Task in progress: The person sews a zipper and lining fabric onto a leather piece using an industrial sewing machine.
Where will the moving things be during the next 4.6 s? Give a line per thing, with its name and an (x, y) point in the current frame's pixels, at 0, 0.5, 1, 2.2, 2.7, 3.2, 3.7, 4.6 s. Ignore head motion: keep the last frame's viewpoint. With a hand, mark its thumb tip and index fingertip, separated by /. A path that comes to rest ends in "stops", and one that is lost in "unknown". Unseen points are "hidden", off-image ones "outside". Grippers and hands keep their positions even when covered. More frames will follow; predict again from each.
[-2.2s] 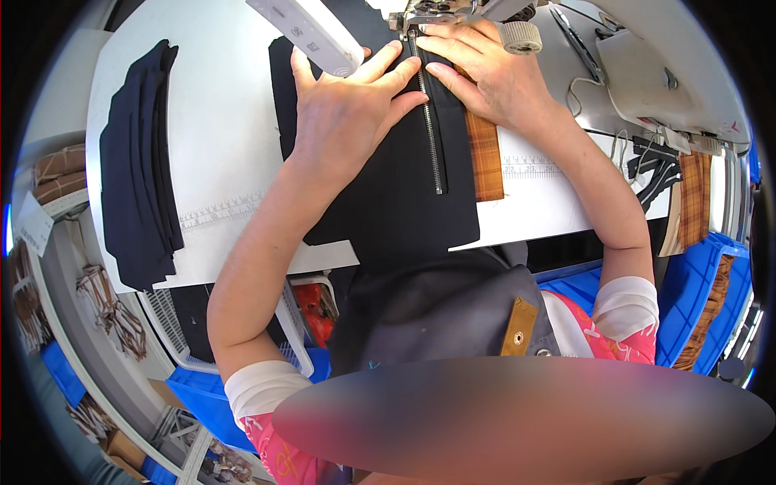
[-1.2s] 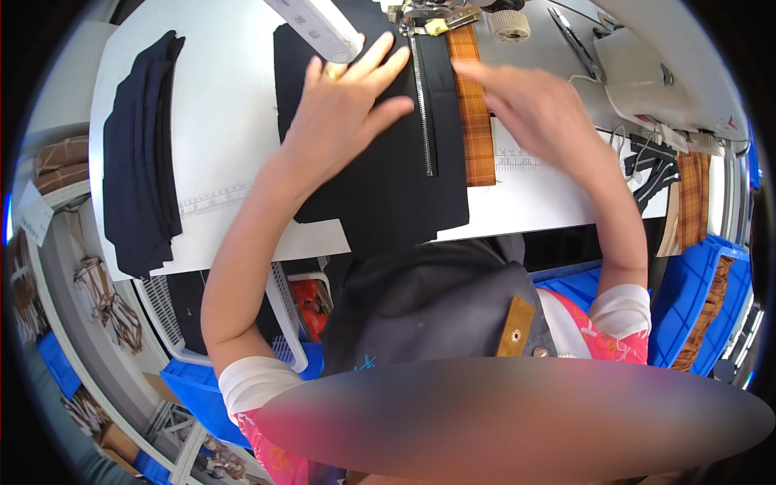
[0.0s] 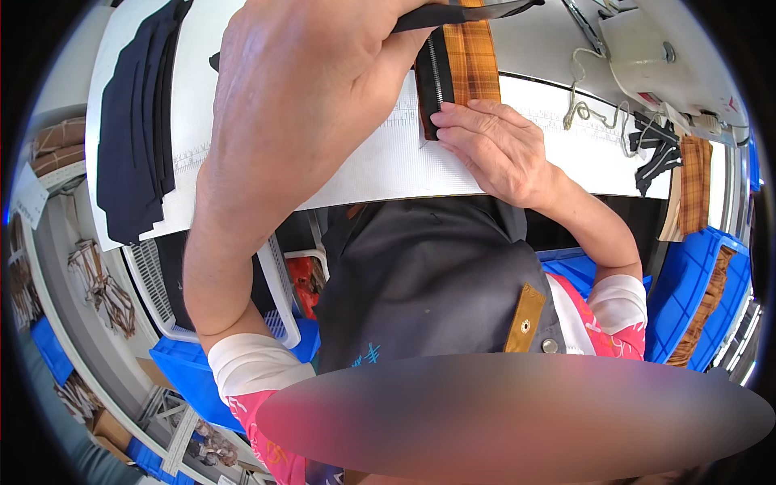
black leather panel with zipper: (443, 17) (435, 41) (379, 79) (376, 80) (385, 85) (391, 80) (390, 76) (380, 40)
orange plaid lining fabric: (473, 58) (474, 69) (480, 69) (477, 54) (474, 44) (478, 44) (478, 41) (474, 19)
left hand: (413, 37)/(438, 9) (414, 60)/(432, 35) (407, 167)/(421, 136) (429, 199)/(428, 141) (414, 65)/(415, 35) (417, 58)/(418, 31) (418, 53)/(418, 27) (411, 47)/(417, 20)
right hand: (457, 140)/(448, 130) (453, 149)/(441, 134) (439, 198)/(438, 175) (466, 145)/(449, 113) (453, 155)/(434, 121) (456, 154)/(438, 118) (456, 149)/(437, 111) (448, 100)/(430, 63)

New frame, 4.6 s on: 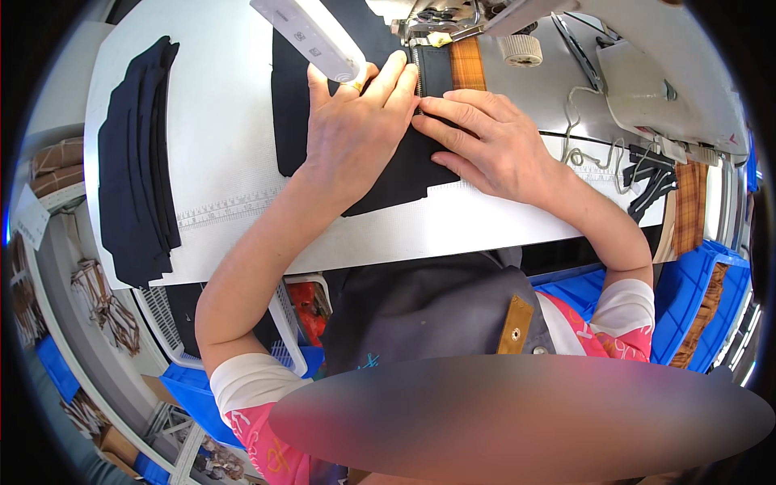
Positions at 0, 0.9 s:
black leather panel with zipper: (370, 95) (366, 48)
left hand: (402, 99)/(407, 69) (414, 122)/(412, 85)
right hand: (441, 155)/(421, 122) (436, 102)/(421, 68)

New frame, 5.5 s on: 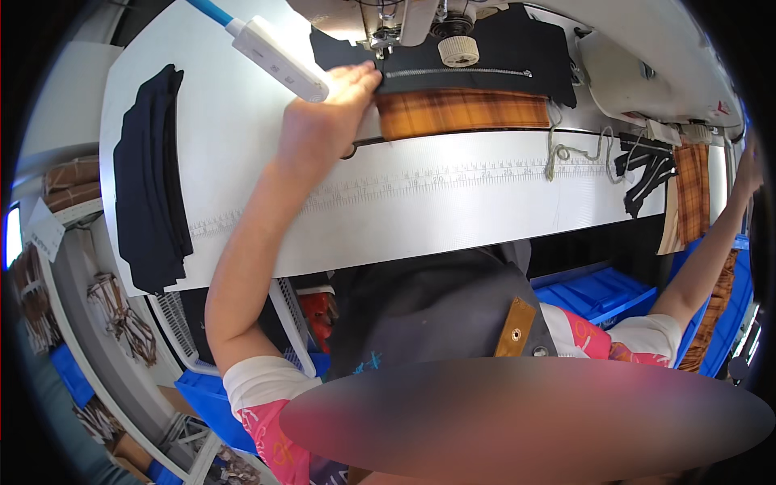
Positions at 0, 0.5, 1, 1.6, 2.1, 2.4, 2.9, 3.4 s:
black leather panel with zipper: (449, 61) (443, 71) (443, 73) (442, 73) (454, 78) (461, 82) (450, 69) (441, 74)
orange plaid lining fabric: (463, 112) (469, 138) (470, 142) (468, 141) (513, 107) hidden hidden hidden
left hand: (363, 99)/(376, 81) (381, 100)/(358, 128) (391, 110)/(369, 129) (386, 108)/(366, 123) (386, 135)/(389, 117) (380, 154)/(400, 133) (372, 112)/(386, 95) (375, 115)/(390, 96)

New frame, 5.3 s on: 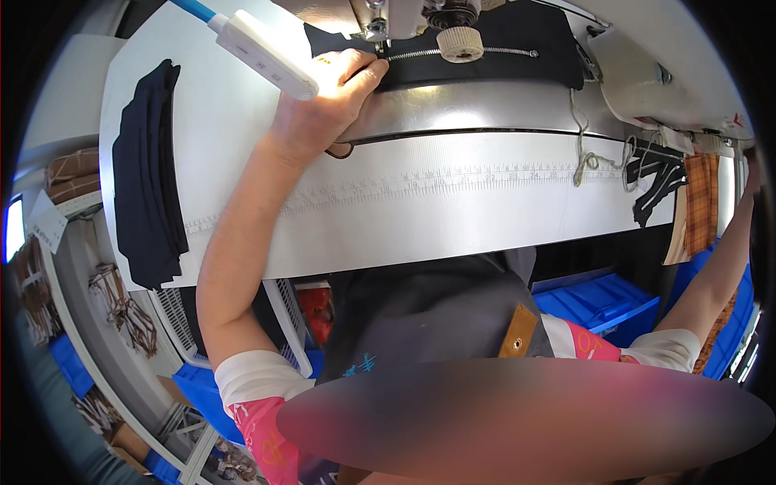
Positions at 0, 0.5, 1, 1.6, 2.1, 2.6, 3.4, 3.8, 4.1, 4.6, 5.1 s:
black leather panel with zipper: (455, 46) (460, 44) (463, 40) (442, 50) (442, 53) (444, 54) (443, 50) (444, 52) (442, 44) (443, 44) (447, 149)
left hand: (356, 89)/(369, 72) (369, 84)/(381, 65) (367, 83)/(385, 63) (343, 111)/(372, 72) (353, 105)/(376, 76) (343, 110)/(377, 76) (344, 109)/(376, 75) (357, 104)/(376, 78) (357, 89)/(373, 65) (363, 83)/(373, 63) (382, 109)/(372, 81)

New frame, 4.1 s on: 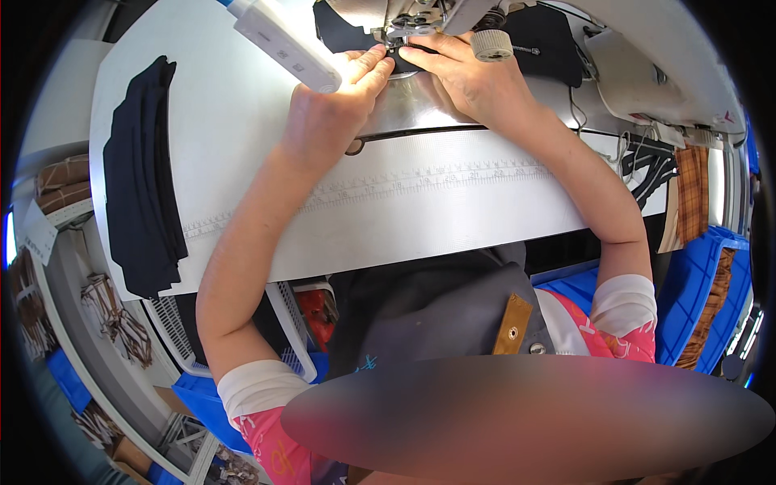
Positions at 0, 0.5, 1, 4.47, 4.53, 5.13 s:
black leather panel with zipper: (456, 41) (457, 41) (462, 143) (464, 143) (440, 151) (464, 141)
left hand: (369, 82)/(387, 59) (376, 77)/(387, 56) (397, 102)/(386, 74) (401, 102)/(406, 63) (392, 106)/(395, 67) (398, 103)/(402, 64)
right hand: (423, 75)/(406, 53) (451, 66)/(445, 49) (445, 189)/(435, 165) unknown

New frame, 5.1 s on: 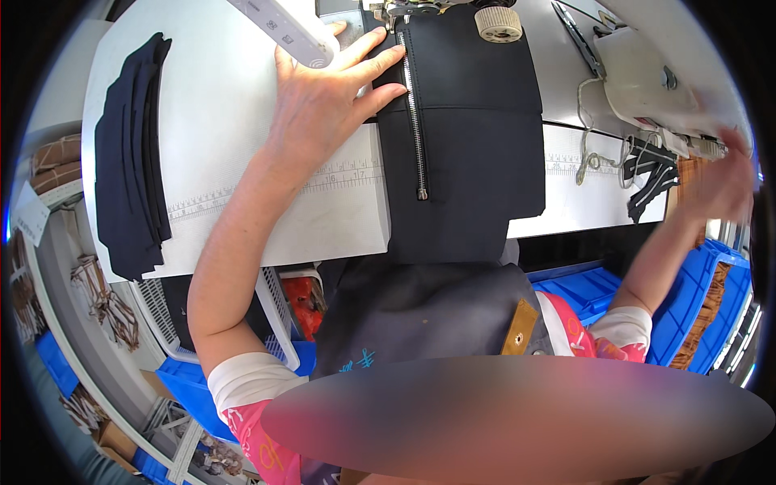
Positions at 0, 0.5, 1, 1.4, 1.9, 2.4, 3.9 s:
left hand: (392, 88)/(399, 48) (391, 93)/(397, 53) (392, 88)/(397, 48) (397, 92)/(397, 54) (400, 98)/(400, 59) (402, 90)/(395, 54) (414, 196)/(413, 172)
right hand: (695, 145)/(692, 110) (427, 93)/(423, 55) (426, 90)/(421, 49) (427, 89)/(422, 50) (425, 85)/(416, 51) (429, 73)/(400, 32) (473, 242)/(472, 203)

